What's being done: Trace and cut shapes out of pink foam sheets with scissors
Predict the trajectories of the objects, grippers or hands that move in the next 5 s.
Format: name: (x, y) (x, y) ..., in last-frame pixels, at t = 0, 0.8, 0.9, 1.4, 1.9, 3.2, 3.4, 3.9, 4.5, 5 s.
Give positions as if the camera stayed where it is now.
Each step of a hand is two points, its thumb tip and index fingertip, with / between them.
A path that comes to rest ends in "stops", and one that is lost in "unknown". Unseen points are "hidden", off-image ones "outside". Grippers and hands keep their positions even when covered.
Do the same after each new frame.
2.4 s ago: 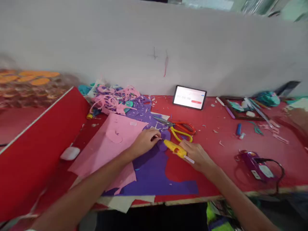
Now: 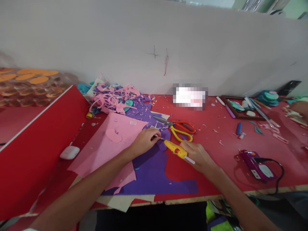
yellow hot glue gun: (177, 150) (179, 148) (179, 148) (179, 149) (179, 149) (179, 149) (180, 149) (183, 152) (186, 153) (198, 149)
right hand: (180, 150)/(183, 154) (181, 150)/(183, 152) (181, 149)/(183, 152) (182, 150)/(184, 153) (182, 151)/(183, 153) (181, 150)/(183, 152) (183, 150)/(182, 152) (188, 154)/(184, 147) (189, 158)/(183, 148) (201, 156)/(197, 148)

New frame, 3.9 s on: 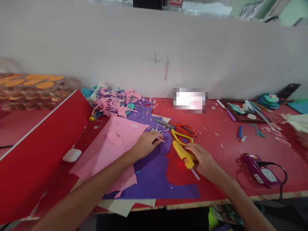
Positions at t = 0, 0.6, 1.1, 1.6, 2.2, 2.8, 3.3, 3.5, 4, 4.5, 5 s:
yellow hot glue gun: (184, 155) (187, 156) (199, 152) (197, 159) (181, 156) (182, 156) stops
left hand: (161, 139)/(162, 140) (163, 140)/(163, 141) (162, 140)/(163, 141) (162, 137)/(164, 138) (164, 140)/(164, 141) (164, 144)/(167, 140) (165, 146)/(167, 141) (164, 141)/(166, 140) stops
right hand: (190, 158)/(185, 150) (191, 161)/(184, 151) (202, 160)/(198, 151) (204, 164)/(196, 155) (186, 160)/(181, 156) stops

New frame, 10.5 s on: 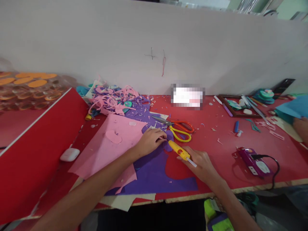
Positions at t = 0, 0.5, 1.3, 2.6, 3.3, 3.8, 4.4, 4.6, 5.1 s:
yellow hot glue gun: (180, 151) (180, 153) (182, 152) (192, 149) (193, 142) (222, 139) (222, 142) stops
purple and pink foam cutout: (168, 141) (168, 141) (168, 141) (168, 141) (168, 141) (168, 141) (167, 144) (167, 137) (167, 125)
left hand: (165, 139)/(165, 139) (165, 139)/(166, 139) (165, 139)/(166, 139) (165, 140)/(165, 139) (163, 133)/(167, 133) (158, 131)/(162, 120) (156, 127)/(159, 121) (151, 123)/(154, 119) (155, 125)/(160, 126)
right hand: (180, 155)/(181, 152) (181, 158)/(182, 155) (184, 157)/(183, 153) (188, 154)/(188, 148) (200, 152)/(196, 140) (227, 142)/(224, 134) (169, 133)/(168, 135) (173, 127)/(173, 129) (177, 121)/(178, 123)

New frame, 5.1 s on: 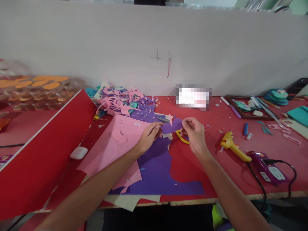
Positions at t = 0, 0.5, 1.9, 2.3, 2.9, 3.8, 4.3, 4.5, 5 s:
purple and pink foam cutout: (172, 126) (165, 134) (168, 128) (174, 122) (167, 121) (153, 113) (155, 113) (158, 115) (170, 127)
left hand: (160, 125)/(164, 127) (160, 128)/(161, 126) (160, 128)/(160, 130) (146, 121)/(146, 117) (161, 125)/(160, 132) (150, 118)/(149, 126) (152, 119)/(149, 127) (154, 120)/(151, 128) (162, 127)/(161, 133)
right hand: (182, 121)/(183, 124) (175, 124)/(174, 127) (170, 130)/(175, 132) (177, 125)/(180, 127) (173, 125)/(176, 128) (189, 121)/(189, 117) (194, 120)/(188, 119) (193, 119)/(185, 120) (175, 125)/(177, 129)

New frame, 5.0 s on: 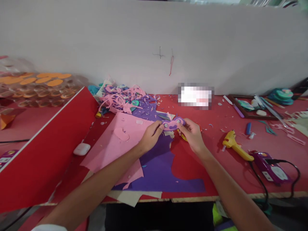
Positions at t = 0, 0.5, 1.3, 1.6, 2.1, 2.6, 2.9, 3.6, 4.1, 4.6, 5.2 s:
left hand: (165, 125)/(163, 131) (165, 127)/(163, 131) (166, 129)/(165, 128) (165, 129)/(164, 129) (159, 121)/(162, 118) (165, 127)/(165, 127) (164, 126)/(162, 128) (163, 126)/(162, 127) stops
right hand: (177, 123)/(179, 127) (175, 126)/(175, 127) (174, 126)/(174, 127) (182, 119)/(174, 128) (176, 125)/(177, 121) (174, 127)/(177, 125) (174, 126)/(177, 125) stops

